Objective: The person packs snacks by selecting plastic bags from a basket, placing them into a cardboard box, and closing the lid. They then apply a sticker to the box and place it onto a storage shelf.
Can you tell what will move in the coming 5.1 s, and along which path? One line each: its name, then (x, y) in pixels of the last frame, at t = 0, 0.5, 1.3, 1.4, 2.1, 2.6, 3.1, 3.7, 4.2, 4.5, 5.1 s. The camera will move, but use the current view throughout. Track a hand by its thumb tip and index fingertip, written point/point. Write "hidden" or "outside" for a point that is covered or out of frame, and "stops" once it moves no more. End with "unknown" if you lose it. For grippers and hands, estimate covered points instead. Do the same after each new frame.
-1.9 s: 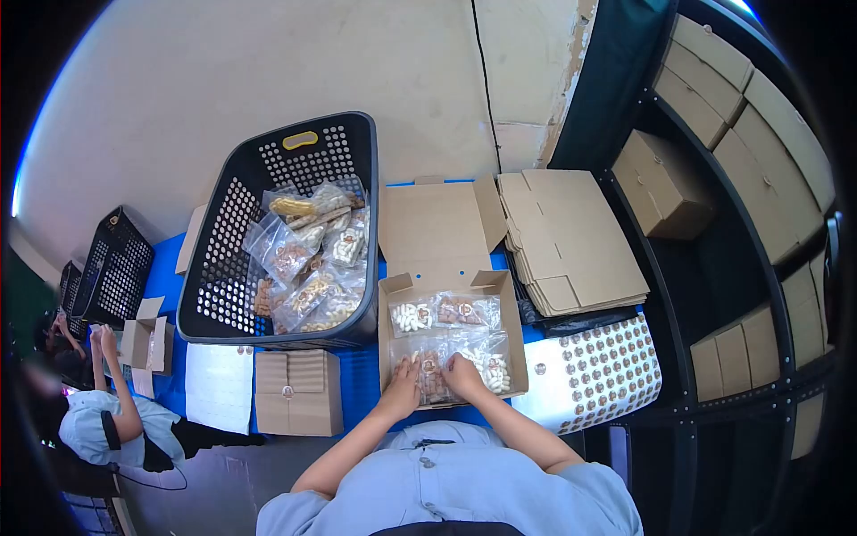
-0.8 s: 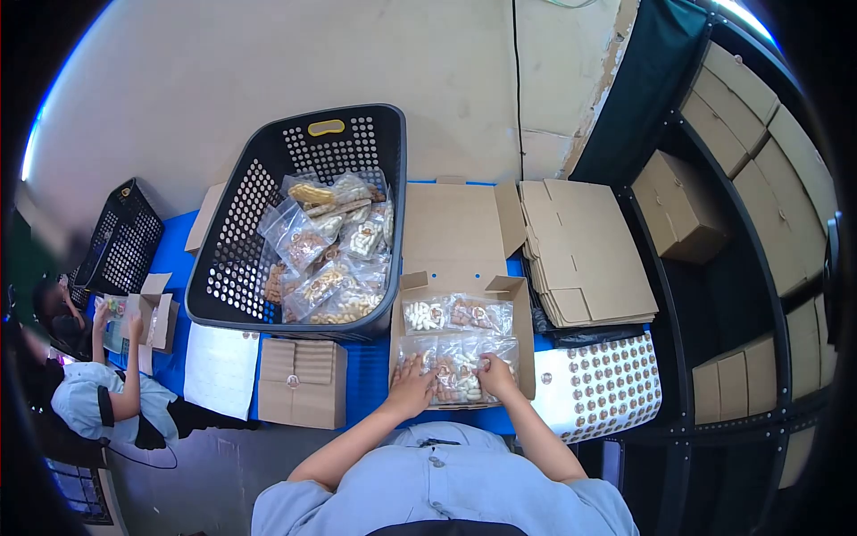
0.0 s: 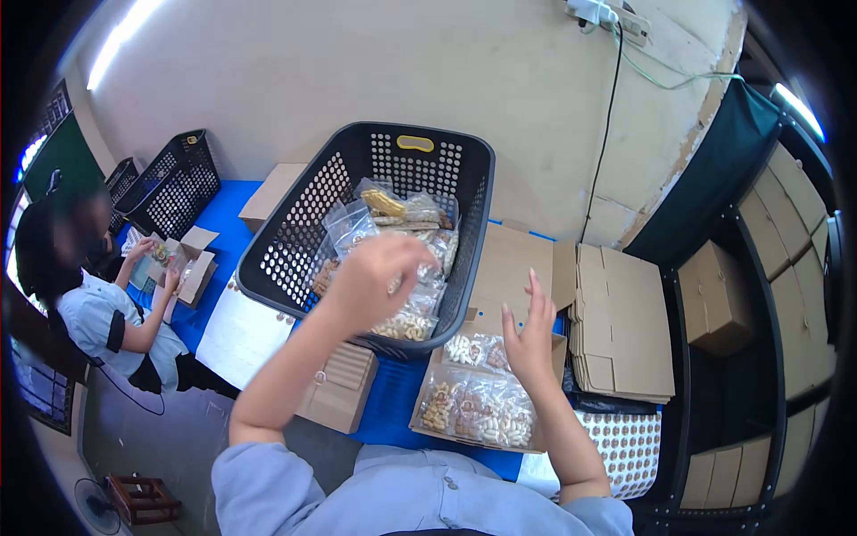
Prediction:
clear bag of white oblong snacks: (433, 255) (420, 251) (419, 250) (418, 250) (436, 242) (442, 243) (443, 240) (441, 243) (434, 245) stops
clear bag of cream-colored snacks: (420, 208) (420, 208) (420, 208) (420, 208) (420, 208) (420, 208) (420, 208) (420, 208) (403, 211) (408, 195) (423, 209)
left hand: (416, 272)/(430, 263) (389, 275)/(385, 269) (364, 283)/(363, 264) (371, 288)/(372, 272) (417, 296)/(426, 281) (408, 235)/(421, 213) (377, 290)/(380, 249) (401, 277)/(412, 267) (393, 213)/(403, 193) (404, 192)/(405, 174) (356, 236)/(354, 234)
right hand: (508, 311)/(533, 275) (424, 274)/(420, 249) (422, 244)/(426, 221) (422, 244)/(426, 220) (452, 220)/(455, 201) (450, 222)/(456, 202) (450, 222)/(458, 201) (448, 223)/(454, 202) (438, 225)/(448, 202) (429, 235)/(439, 204) (426, 236)/(437, 206)

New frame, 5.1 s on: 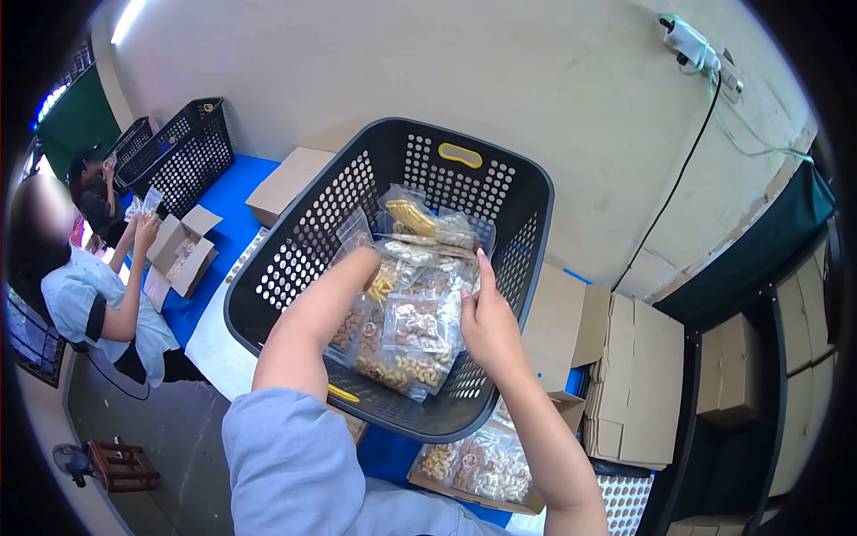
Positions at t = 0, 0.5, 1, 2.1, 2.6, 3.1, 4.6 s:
clear bag of white oblong snacks: (463, 295) (464, 292) (463, 289) (592, 387) (521, 456) (495, 418) (335, 291)
left hand: (375, 251)/(373, 247) (371, 281)/(368, 279) (380, 279)/(394, 257) (474, 498)/(487, 481) (511, 489)/(516, 460) (470, 450)/(476, 418) (306, 301)/(309, 290)
right hand: (467, 297)/(485, 258) (464, 297)/(482, 259) (464, 297)/(480, 261) (610, 432)/(607, 432) (531, 487)/(533, 480) (543, 473)/(536, 465) (427, 296)/(441, 281)

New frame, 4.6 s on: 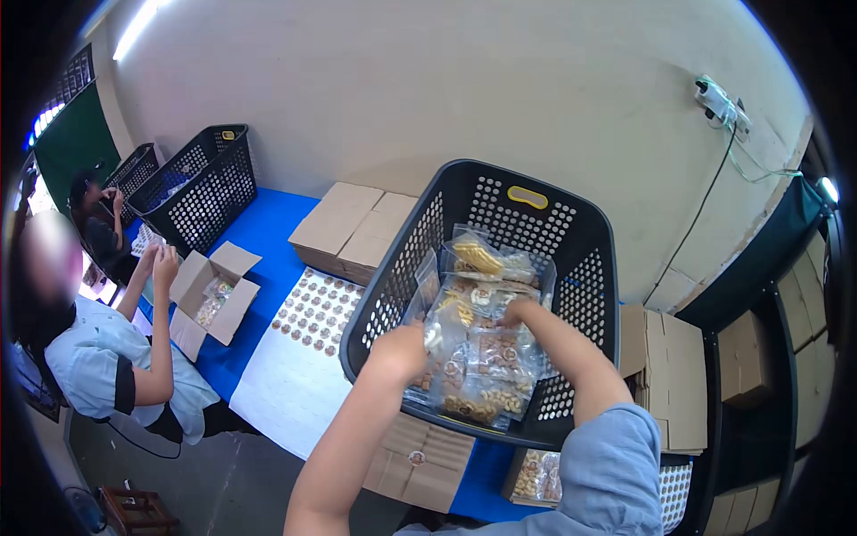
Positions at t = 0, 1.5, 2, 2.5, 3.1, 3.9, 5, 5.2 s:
clear bag of white oblong snacks: (437, 335) (401, 319) (466, 313) (466, 337) (466, 360) stops
clear bag of brown snacks: (498, 322) (710, 454) (682, 469) (664, 480) (606, 483) (598, 485) stops
left hand: (420, 349)/(416, 337) (433, 354)/(423, 330) (513, 375)/(508, 354) (520, 380)/(516, 359) (596, 483)/(597, 470) (590, 480)/(589, 470) (590, 498)/(597, 476) (595, 484)/(595, 467)
right hand: (499, 330)/(507, 315) (715, 437)/(714, 417) (683, 471)/(687, 457) (654, 481)/(655, 483) (607, 501)/(610, 498) (611, 479)/(607, 466) (612, 472)/(605, 468) (610, 476)/(604, 472)

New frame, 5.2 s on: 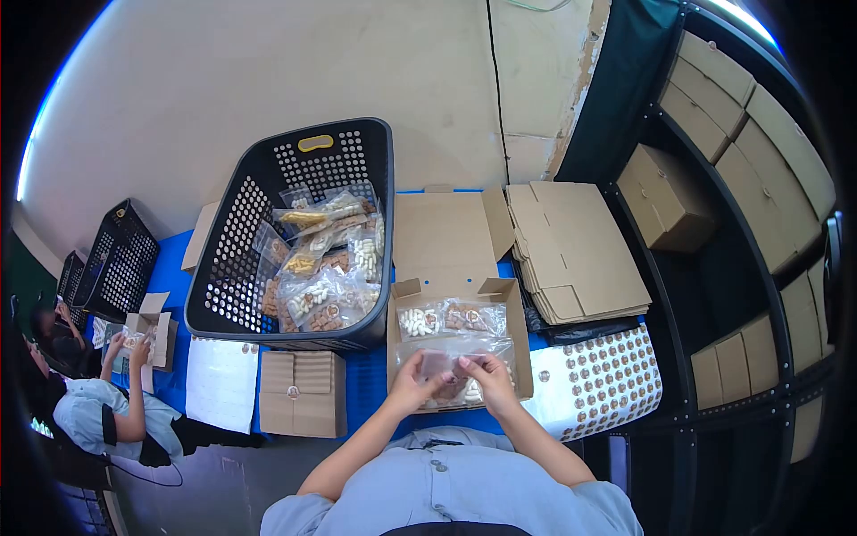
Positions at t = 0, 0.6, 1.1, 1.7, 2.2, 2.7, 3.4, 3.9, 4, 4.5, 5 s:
clear bag of white oblong snacks: (308, 297) (308, 297) (308, 297) (308, 297) (308, 297) (308, 297) (305, 292) (302, 283) (302, 281) (286, 280) (255, 240)
clear bag of brown snacks: (445, 371) (455, 372) (466, 381) (494, 355) (494, 373) stops
left hand: (446, 374)/(442, 356) (456, 375)/(455, 351) (447, 370)/(460, 368) (455, 370)/(452, 343) (450, 396)/(456, 376) (308, 321)/(315, 313) (260, 300)/(262, 298) (269, 302)/(268, 300) (268, 301)/(268, 299) (261, 280)/(234, 252) (248, 252)/(244, 256)
right hand: (464, 362)/(460, 360) (463, 372)/(460, 348) (476, 364)/(463, 360) (498, 359)/(495, 358) (495, 375)/(508, 368) (459, 325)/(466, 292) (284, 251)/(271, 235) (327, 293)/(311, 263) (326, 286)/(316, 262) (239, 249)/(240, 250) (353, 237)/(351, 206)

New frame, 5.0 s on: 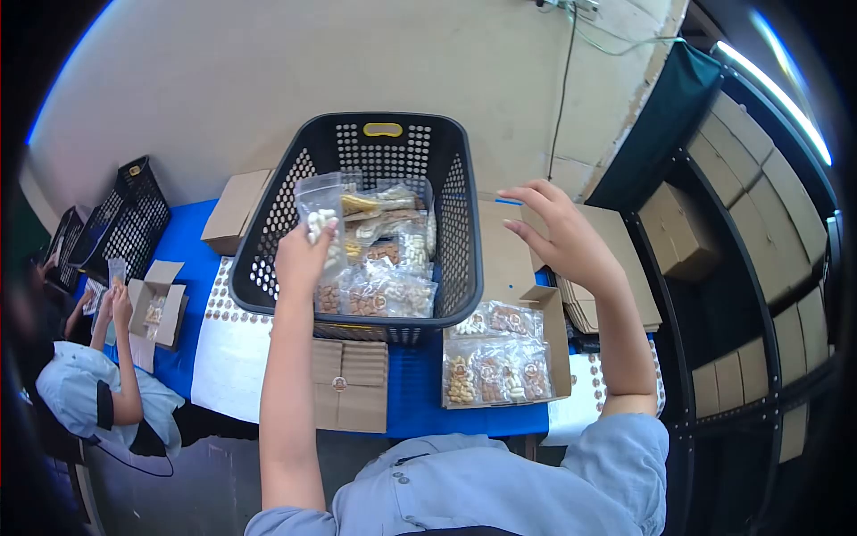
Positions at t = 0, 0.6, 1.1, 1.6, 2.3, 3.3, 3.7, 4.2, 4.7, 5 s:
clear bag of white oblong snacks: (320, 214) (293, 254) (455, 393) (499, 389) (501, 380) (468, 288) (423, 210) (408, 241) (403, 275) (391, 275)
clear bag of pale yellow curved snacks: hidden hidden hidden hidden hidden hidden (383, 330) (383, 330) (358, 304) (462, 246)
left hand: (335, 224)/(321, 229) (316, 254)/(314, 240) (482, 396)/(467, 374) (523, 390)/(520, 381) (526, 405)/(518, 374) (485, 266)/(500, 256) (363, 217)/(358, 213) (372, 319)/(367, 313) (370, 289)/(368, 290) (443, 245)/(451, 243)
right hand: (513, 225)/(508, 197) (559, 338)/(562, 321) (541, 377)/(537, 367) (526, 398)/(520, 387) (531, 378)/(521, 371) (549, 265)/(525, 229) (449, 172)/(433, 162) (425, 196)/(423, 198) (424, 223)/(425, 219) (461, 206)/(439, 220)

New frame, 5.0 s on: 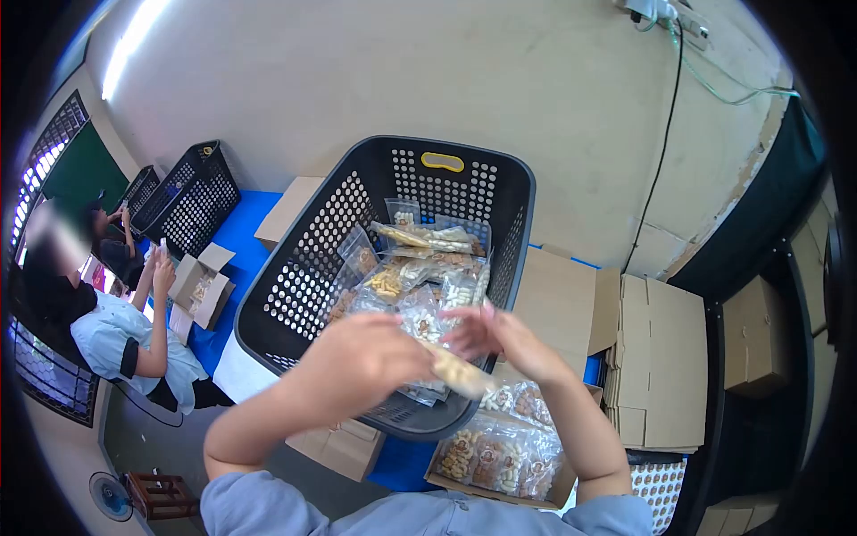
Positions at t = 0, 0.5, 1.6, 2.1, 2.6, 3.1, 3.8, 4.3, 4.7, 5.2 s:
clear bag of pale yellow curved snacks: (453, 368) (543, 411) (513, 493) (522, 494) (526, 492) (517, 494) (529, 507) (527, 497) (516, 504) (566, 476)
left hand: (410, 378)/(422, 377) (489, 490)/(495, 430) (511, 528)/(519, 483) (523, 521)/(528, 484) (526, 522)/(536, 478) (517, 492)/(518, 489) (526, 514)/(539, 491) (519, 512)/(534, 468) (519, 499)/(530, 493) (540, 470)/(553, 458)
right hand: (472, 312)/(446, 318) (546, 462)/(566, 440) (528, 512)/(527, 491) (541, 502)/(531, 488) (538, 504)/(538, 485) (544, 506)/(535, 496) (547, 508)/(563, 493) (562, 510)/(565, 491) (544, 503)/(547, 495) (578, 489)/(581, 481)

